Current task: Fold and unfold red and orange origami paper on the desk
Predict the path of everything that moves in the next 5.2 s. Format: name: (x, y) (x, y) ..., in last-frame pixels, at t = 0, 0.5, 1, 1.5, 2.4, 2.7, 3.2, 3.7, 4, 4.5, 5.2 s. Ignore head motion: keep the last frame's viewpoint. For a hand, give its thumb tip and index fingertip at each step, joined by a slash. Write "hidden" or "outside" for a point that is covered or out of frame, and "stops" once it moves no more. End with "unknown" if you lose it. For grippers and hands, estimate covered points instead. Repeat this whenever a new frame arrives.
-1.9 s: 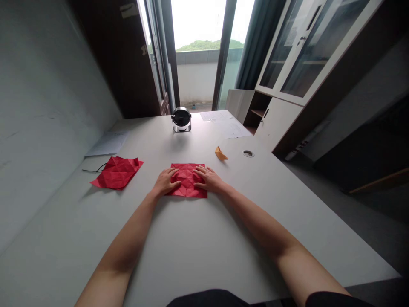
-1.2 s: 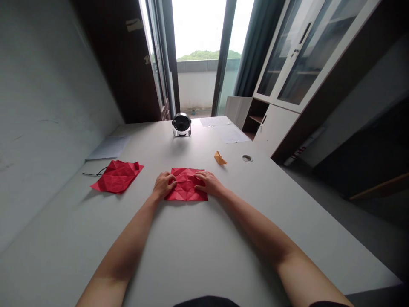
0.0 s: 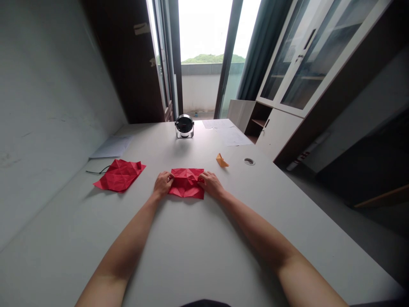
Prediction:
left hand: (173, 179)/(175, 179) (170, 175)/(172, 175) (173, 177)/(174, 176) (171, 173)/(171, 173) (184, 185)/(185, 178) (184, 185)/(185, 177) (181, 183)/(182, 176) (184, 184)/(182, 175) (187, 188)/(189, 178) (188, 188)/(188, 178) (177, 181)/(174, 173)
right hand: (199, 182)/(199, 181) (205, 177)/(202, 177) (201, 181)/(196, 175) (205, 176)/(200, 172) (198, 181)/(194, 177) (192, 187)/(188, 179) (193, 185)/(189, 178) (190, 187)/(187, 179) (193, 185)/(190, 177) (194, 183)/(191, 176) (195, 183)/(192, 176)

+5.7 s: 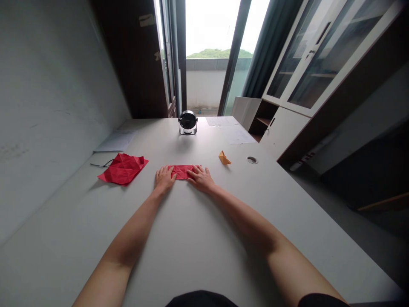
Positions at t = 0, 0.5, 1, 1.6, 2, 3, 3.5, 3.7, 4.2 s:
left hand: (176, 174)/(174, 168) (178, 177)/(176, 169) (178, 176)/(175, 166) (179, 174)/(179, 164) (181, 177)/(184, 174) (178, 177)/(180, 171) (181, 183)/(187, 169) (183, 180)/(185, 166) (184, 174)/(183, 164)
right hand: (189, 179)/(188, 171) (188, 181)/(187, 171) (190, 179)/(190, 170) (190, 181)/(187, 173) (191, 179)/(189, 170) (198, 173)/(198, 166) (195, 178)/(194, 168) (195, 177)/(194, 167) (193, 177)/(191, 166)

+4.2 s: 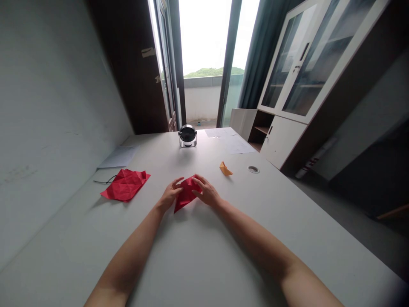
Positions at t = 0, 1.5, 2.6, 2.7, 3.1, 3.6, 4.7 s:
red origami paper: (187, 193) (189, 188) (194, 191) (193, 191) (194, 188) (194, 188) (191, 196)
left hand: (184, 188)/(184, 178) (185, 186)/(184, 183) (187, 190)/(186, 195) (186, 189)/(184, 194) (182, 187)/(181, 191) (181, 187)/(177, 193) (188, 190)/(190, 191)
right hand: (194, 191)/(192, 179) (199, 183)/(202, 190) (197, 185)/(197, 189) (197, 184)/(197, 188) (200, 181)/(200, 185) (200, 181)/(200, 185) (194, 189)/(195, 192)

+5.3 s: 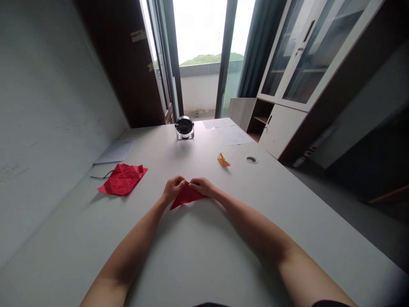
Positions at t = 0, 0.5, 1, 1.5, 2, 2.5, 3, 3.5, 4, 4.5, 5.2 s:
red origami paper: (187, 194) (183, 181) (185, 180) (188, 180) (193, 181) (189, 182) stops
left hand: (185, 181)/(185, 184) (174, 173)/(174, 176) (176, 174)/(176, 177) (178, 175)/(178, 177) (185, 178)/(184, 173) (186, 181)/(184, 171) (186, 182)/(186, 175) (184, 187)/(187, 178) unknown
right hand: (190, 185)/(191, 189) (197, 174)/(193, 177) (193, 176)/(190, 178) (191, 179)/(190, 175) (195, 178)/(195, 176) (196, 177)/(192, 175) (200, 179)/(195, 174) (197, 183)/(190, 182) (192, 188)/(186, 179) (192, 188)/(187, 179) (194, 184)/(193, 184)

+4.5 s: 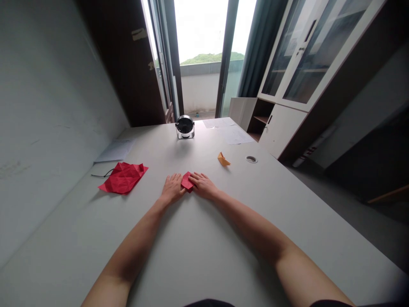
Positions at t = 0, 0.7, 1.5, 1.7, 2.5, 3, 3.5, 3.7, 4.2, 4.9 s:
red origami paper: (187, 182) (188, 182) (188, 182) (188, 182) (190, 178) (193, 182) (191, 188) (191, 191) (187, 190) (187, 188)
left hand: (187, 187)/(184, 176) (182, 184)/(184, 183) (179, 181)/(178, 184) (179, 181)/(177, 184) (182, 180)/(182, 175) (184, 183)/(185, 182) (187, 183)/(188, 182) (186, 182)/(188, 184) (183, 178)/(183, 181) (183, 177)/(184, 180)
right hand: (192, 186)/(187, 178) (194, 182)/(194, 183) (195, 180)/(196, 183) (195, 180)/(197, 183) (197, 176)/(195, 176) (196, 178)/(194, 174) (193, 179)/(194, 181) (191, 181)/(194, 184) (191, 181)/(196, 186) (193, 178)/(194, 183)

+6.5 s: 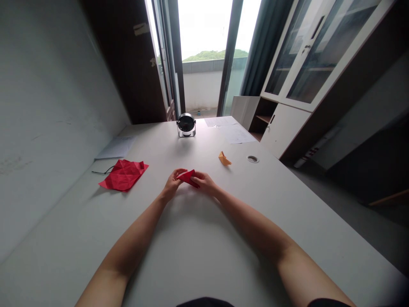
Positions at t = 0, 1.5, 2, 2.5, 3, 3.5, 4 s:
red origami paper: (188, 177) (185, 185) (185, 182) (188, 179) (189, 179) (194, 181) (196, 180)
left hand: (186, 178)/(185, 171) (185, 177)/(186, 179) (182, 175)/(183, 177) (183, 176)/(184, 176) (184, 176)/(185, 176) (188, 179)/(189, 178) (193, 184)/(192, 174)
right hand: (191, 178)/(188, 177) (190, 182)/(192, 184) (194, 174)/(197, 180) (195, 174)/(193, 177) (192, 177)/(192, 178) (193, 181)/(194, 180) (196, 178)/(197, 177)

